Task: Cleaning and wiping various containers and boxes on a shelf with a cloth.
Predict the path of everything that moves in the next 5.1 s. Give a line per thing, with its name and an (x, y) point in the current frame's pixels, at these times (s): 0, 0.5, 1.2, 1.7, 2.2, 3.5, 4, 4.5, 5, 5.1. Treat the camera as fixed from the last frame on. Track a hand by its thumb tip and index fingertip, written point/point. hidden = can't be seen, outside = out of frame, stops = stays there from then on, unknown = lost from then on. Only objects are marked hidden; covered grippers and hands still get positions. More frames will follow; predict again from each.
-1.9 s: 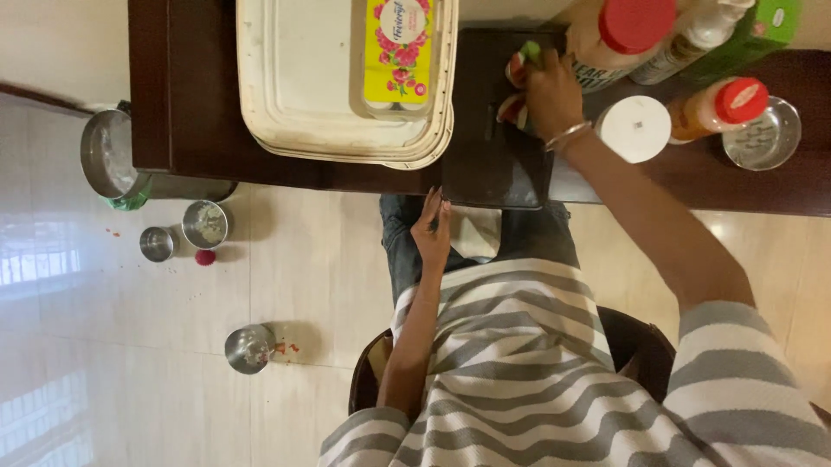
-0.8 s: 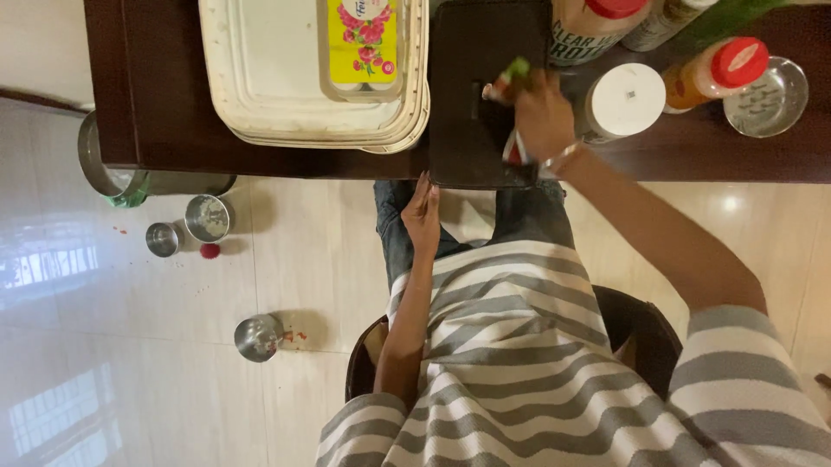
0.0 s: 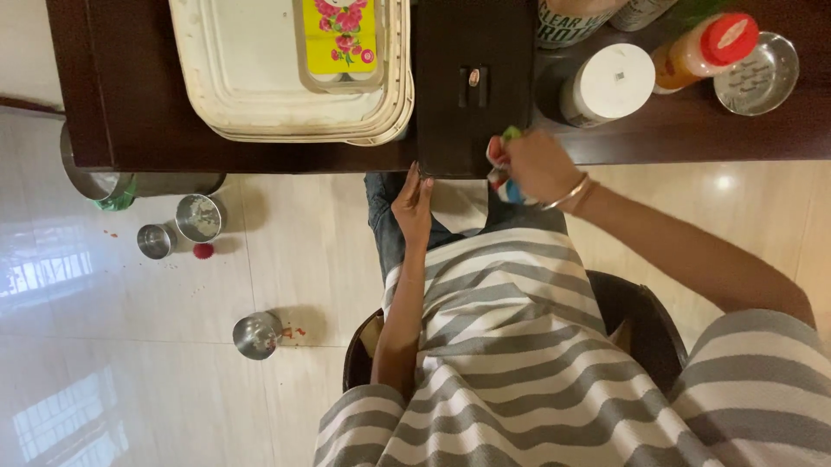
multicolored cloth: (503, 162) (445, 178) (516, 155) (527, 91) (520, 150) (451, 134) (461, 140) (480, 146) (660, 181) (702, 218)
left hand: (429, 180)/(417, 163) (418, 177)/(414, 161) (415, 183)/(419, 167) (418, 185)/(422, 166) (413, 186)/(418, 166) (367, 195)/(393, 170) (381, 198)/(402, 171) (390, 196)/(396, 168) (450, 206)/(406, 170) (455, 205)/(413, 169)
right hand: (512, 164)/(521, 161) (451, 186)/(446, 176) (521, 175)/(508, 167) (539, 105)/(536, 93) (524, 163)/(526, 146) (463, 138)/(460, 126) (470, 160)/(459, 148) (488, 154)/(486, 150) (669, 192)/(685, 176) (699, 228)/(716, 212)

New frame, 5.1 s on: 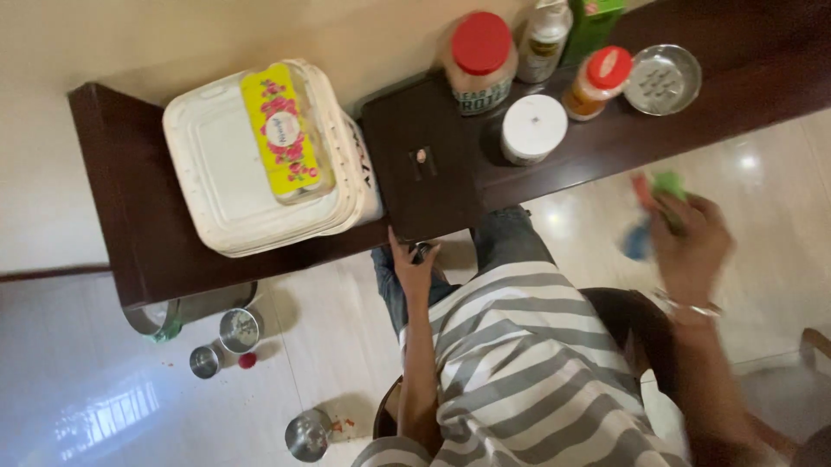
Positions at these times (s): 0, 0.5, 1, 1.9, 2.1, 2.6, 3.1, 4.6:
multicolored cloth: (652, 204) (685, 287) (720, 325) (719, 337) (734, 332) (639, 242) (575, 220) (553, 189)
white Isopure jar: (534, 130) (534, 130) (534, 130) (534, 130) (534, 130) (534, 130) (546, 172) (531, 190)
left hand: (437, 247)/(390, 224) (448, 234)/(414, 215) (440, 235)/(416, 223) (421, 244)/(400, 244) (433, 237)/(409, 235) (471, 277)/(429, 259) (550, 206)/(501, 163) (548, 213)/(488, 181)
right hand: (653, 213)/(663, 196) (692, 302)/(683, 299) (714, 346)/(715, 333) (707, 350)/(726, 336) (725, 349)/(734, 343) (648, 257)/(662, 243) (580, 222)/(585, 213) (564, 197)/(575, 169)

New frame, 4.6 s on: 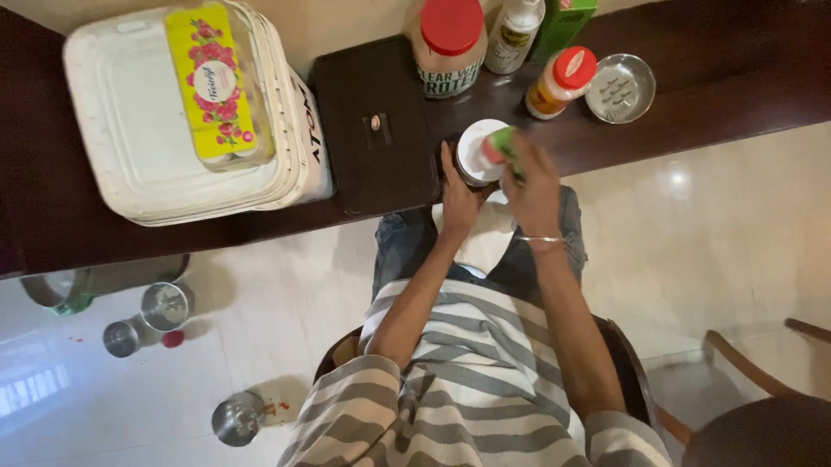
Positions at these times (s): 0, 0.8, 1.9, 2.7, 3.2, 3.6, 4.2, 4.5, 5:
multicolored cloth: (500, 150) (464, 146) (471, 148) (466, 140) (503, 131) (512, 145) (517, 168) stops
left hand: (500, 182)/(441, 143) (488, 179)/(437, 147) (488, 177)/(438, 140) (487, 179)/(437, 140) (498, 180)/(437, 139) (495, 178)/(435, 138) (470, 177)/(482, 96) (459, 170)/(501, 106) (468, 176)/(466, 99)
right hand: (511, 161)/(522, 129) (474, 161)/(460, 148) (480, 163)/(468, 149) (471, 160)/(462, 143) (504, 151)/(498, 130) (512, 160)/(507, 138) (530, 160)/(541, 145) stops

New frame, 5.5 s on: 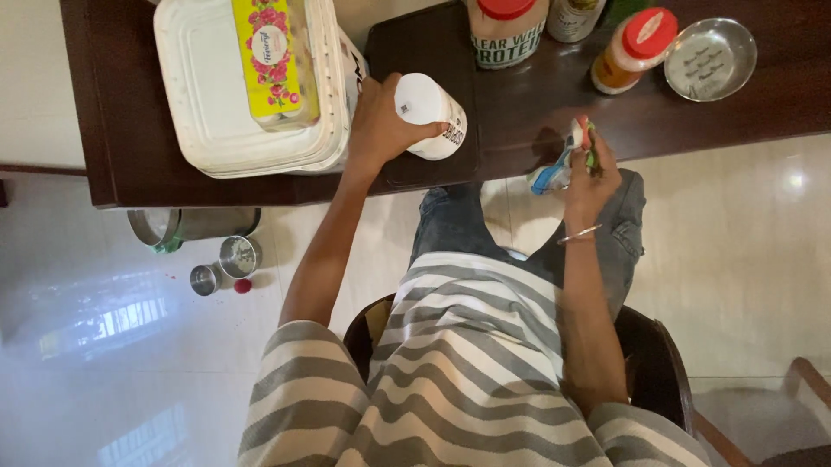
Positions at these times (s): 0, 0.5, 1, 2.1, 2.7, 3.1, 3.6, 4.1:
multicolored cloth: (569, 156) (526, 180) (525, 131) (482, 107) (478, 112) (479, 93) (474, 79) (459, 140)
white Isopure jar: (430, 117) (433, 138) (457, 110) (450, 108) (447, 104) (444, 103) (450, 108) (449, 94)
left hand: (443, 130)/(401, 80) (445, 153)/(403, 96) (465, 104)/(431, 52) (458, 101)/(438, 57) (456, 103)/(437, 53) (454, 104)/(436, 51) (452, 112)/(441, 56) (452, 85)/(423, 47)
right hand: (579, 151)/(593, 131) (537, 173)/(550, 154) (536, 124)/(547, 99) (482, 116)/(484, 93) (478, 136)/(471, 110) (479, 118)/(474, 92) (492, 94)/(485, 66) (459, 160)/(453, 143)

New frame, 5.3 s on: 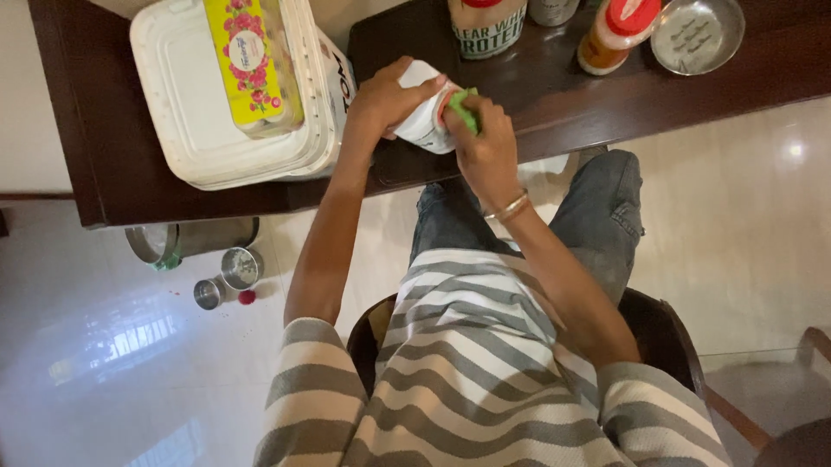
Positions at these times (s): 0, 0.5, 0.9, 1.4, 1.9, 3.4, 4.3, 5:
multicolored cloth: (458, 110) (468, 103) (471, 110) (462, 111) (444, 135) (454, 126) (456, 114) (448, 113)
left hand: (444, 79)/(407, 56) (451, 98)/(409, 53) (432, 112)/(414, 51) (416, 158)/(422, 64) (419, 151)/(408, 58) (425, 154)/(404, 59) (432, 148)/(399, 59) (395, 145)/(412, 53)
right hand: (461, 133)/(446, 110) (468, 123)/(459, 96) (477, 108)/(476, 85) (461, 123)/(463, 104) (445, 141)/(448, 125) (451, 142)/(453, 121) (459, 121)/(462, 103) (450, 120)/(450, 101)

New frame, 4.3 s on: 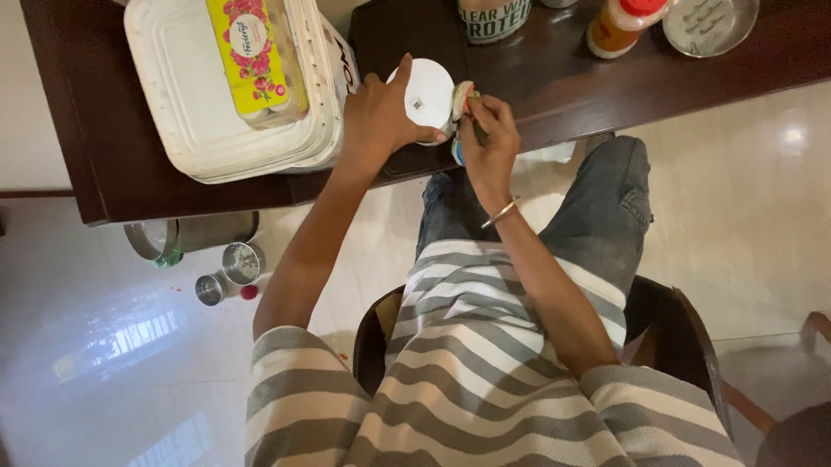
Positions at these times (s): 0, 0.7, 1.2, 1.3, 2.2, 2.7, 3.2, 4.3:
multicolored cloth: (464, 110) (455, 109) (451, 94) (452, 90) (447, 97) (448, 94) (451, 99) (440, 92)
white Isopure jar: (428, 99) (419, 97) (414, 85) stops
left hand: (438, 145)/(405, 54) (400, 143)/(418, 48) (399, 132)/(396, 36) (400, 127)/(391, 32) (401, 131)/(394, 35) (408, 129)/(386, 44) (412, 131)/(385, 42) (418, 132)/(382, 44)
right hand: (466, 118)/(469, 99) (457, 116)/(457, 97) (458, 85)/(460, 61) (457, 84)/(457, 62) (447, 117)/(444, 91) (443, 115)/(440, 89) (451, 111)/(448, 87) (443, 107)/(441, 86)

